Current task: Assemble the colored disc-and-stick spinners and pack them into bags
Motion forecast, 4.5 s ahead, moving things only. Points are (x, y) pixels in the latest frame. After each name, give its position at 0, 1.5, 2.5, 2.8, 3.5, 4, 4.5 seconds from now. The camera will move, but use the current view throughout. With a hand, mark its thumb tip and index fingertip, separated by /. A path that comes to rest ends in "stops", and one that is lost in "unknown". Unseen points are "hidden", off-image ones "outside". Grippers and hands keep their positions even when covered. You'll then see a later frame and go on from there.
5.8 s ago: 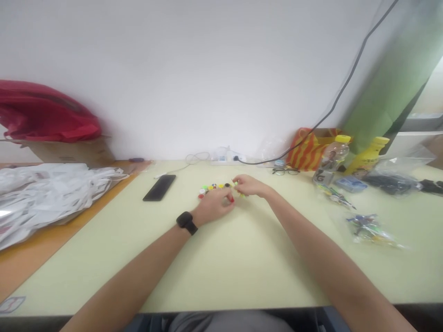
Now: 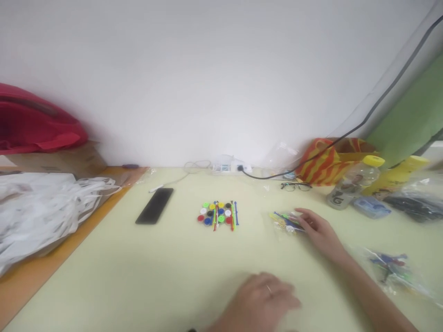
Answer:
small clear plastic bag: (285, 222) (266, 217) (291, 172) (284, 167) stops
green disc: hidden hidden hidden hidden (237, 187) (248, 196) (249, 202)
left hand: outside/(313, 316) (267, 201)/(258, 200) (258, 224)/(261, 214) (260, 221)/(264, 213) (243, 192)/(243, 190) (255, 204)/(251, 200) (252, 212)/(248, 208)
right hand: (300, 218)/(296, 212) (276, 205)/(280, 208) (304, 173)/(307, 170) (286, 182)/(285, 174) unknown

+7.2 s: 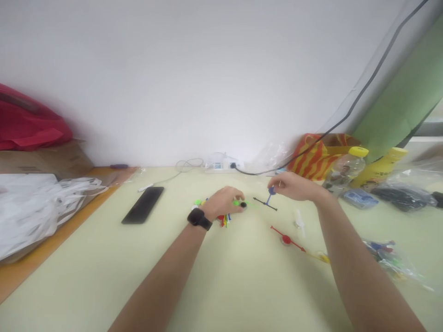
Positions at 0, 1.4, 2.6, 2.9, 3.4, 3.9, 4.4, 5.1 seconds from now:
blue disc: (272, 190) (246, 180) (245, 198) (247, 218) (241, 215) (238, 210) stops
blue stick: (269, 196) (249, 178) (260, 187) (268, 206) stops
red disc: (286, 239) (286, 239) (286, 239) (286, 239) (286, 229) (258, 182) (251, 186) (247, 213)
red stick: (288, 240) (288, 240) (288, 240) (288, 240) (293, 231) (260, 188) (252, 186) (258, 206)
left hand: (245, 209)/(245, 202) (251, 186)/(250, 180) (250, 205)/(247, 202) (247, 227)/(245, 221) (241, 222)/(242, 217) (259, 191)/(257, 182) (255, 190)/(253, 186) (250, 216)/(251, 216)
right hand: (275, 192)/(270, 192) (247, 179)/(242, 177) (256, 192)/(251, 191) (264, 200)/(266, 196) (278, 235)/(278, 232) (255, 172)/(249, 169) (254, 189)/(252, 186) (274, 202)/(274, 199)

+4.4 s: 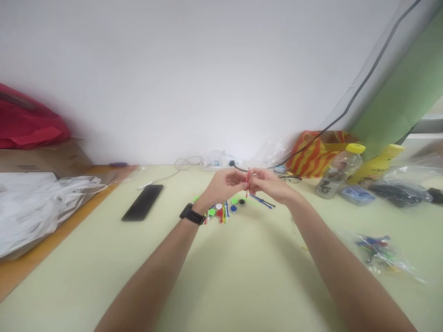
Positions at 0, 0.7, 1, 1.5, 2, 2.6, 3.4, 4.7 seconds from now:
red disc: (247, 183) (245, 209) (245, 206) (241, 204) stops
red stick: (248, 183) (255, 203) stops
white disc: hidden (296, 217) (299, 218) (285, 196) (258, 186) (246, 201) (236, 213) hidden
yellow disc: hidden hidden (325, 254) (325, 254) hidden hidden hidden (252, 222)
left hand: (250, 186)/(249, 182) (246, 212)/(247, 212) (241, 210)/(244, 203) (243, 208)/(243, 198) (255, 192)/(256, 184) (250, 206)/(247, 203) (238, 213)/(243, 210) (253, 228)/(256, 226)
right hand: (249, 185)/(248, 183) (270, 198)/(270, 196) (299, 220)/(305, 213) (290, 206)/(288, 204) (263, 185)/(259, 186) (255, 192)/(249, 189) (304, 236)/(300, 235) (253, 226)/(251, 221)

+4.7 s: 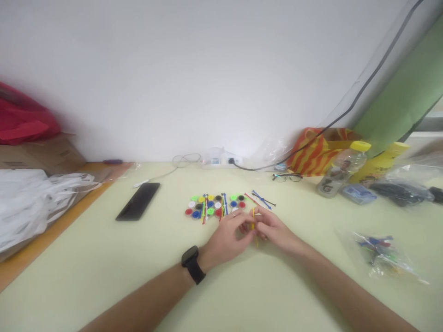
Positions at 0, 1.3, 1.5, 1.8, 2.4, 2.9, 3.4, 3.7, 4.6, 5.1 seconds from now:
clear plastic bag: (382, 254) (382, 254) (382, 254) (382, 254) (382, 254) (367, 248) (284, 223) (275, 221) (266, 148) (255, 153)
yellow disc: (253, 224) (244, 212) (242, 212) (240, 212) (235, 212) stops
left hand: (254, 230)/(258, 228) (243, 217)/(249, 203) (241, 215)/(247, 202) (243, 215)/(248, 199) (258, 245)/(266, 224) (262, 250)/(262, 226) (261, 251)/(264, 228) (260, 251)/(265, 232) (259, 248)/(262, 238) (236, 164)/(236, 168)
right hand: (254, 228)/(252, 223) (246, 225)/(242, 203) (242, 232)/(241, 204) (243, 231)/(243, 203) (287, 207)/(282, 195) (371, 249)/(373, 243) (306, 226)/(310, 234) (294, 218)/(300, 228) (287, 154)/(286, 149) (270, 203)/(268, 205)

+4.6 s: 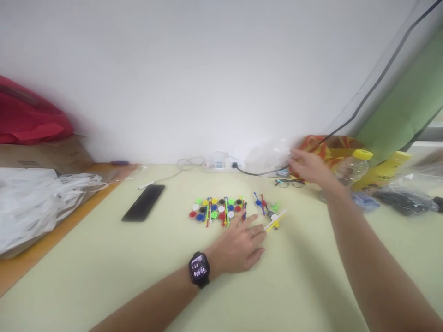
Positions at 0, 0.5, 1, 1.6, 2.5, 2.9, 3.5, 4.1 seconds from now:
clear plastic bag: (271, 154) (261, 158) stops
blue disc: (258, 203) (258, 203) (258, 199) (262, 182) (253, 199) (254, 202) stops
blue stick: (259, 204) (259, 204) (253, 201) (262, 184) (264, 204) stops
red disc-and-stick spinner: (264, 204) (264, 204) (264, 204) (264, 204) hidden hidden (286, 208) (282, 184)
left hand: (264, 251)/(267, 242) (244, 169)/(243, 173) (243, 185)/(242, 182) (265, 186)/(267, 183) (257, 205)/(255, 199) (251, 205)/(248, 205) (252, 208)/(250, 206) (271, 186)/(271, 182)
right hand: (292, 161)/(290, 155) (274, 208)/(272, 210) (257, 205)/(259, 203) (264, 186)/(264, 185) (283, 217)/(282, 212) (289, 217)/(282, 213) (283, 203)/(278, 204) (273, 178)/(271, 172)

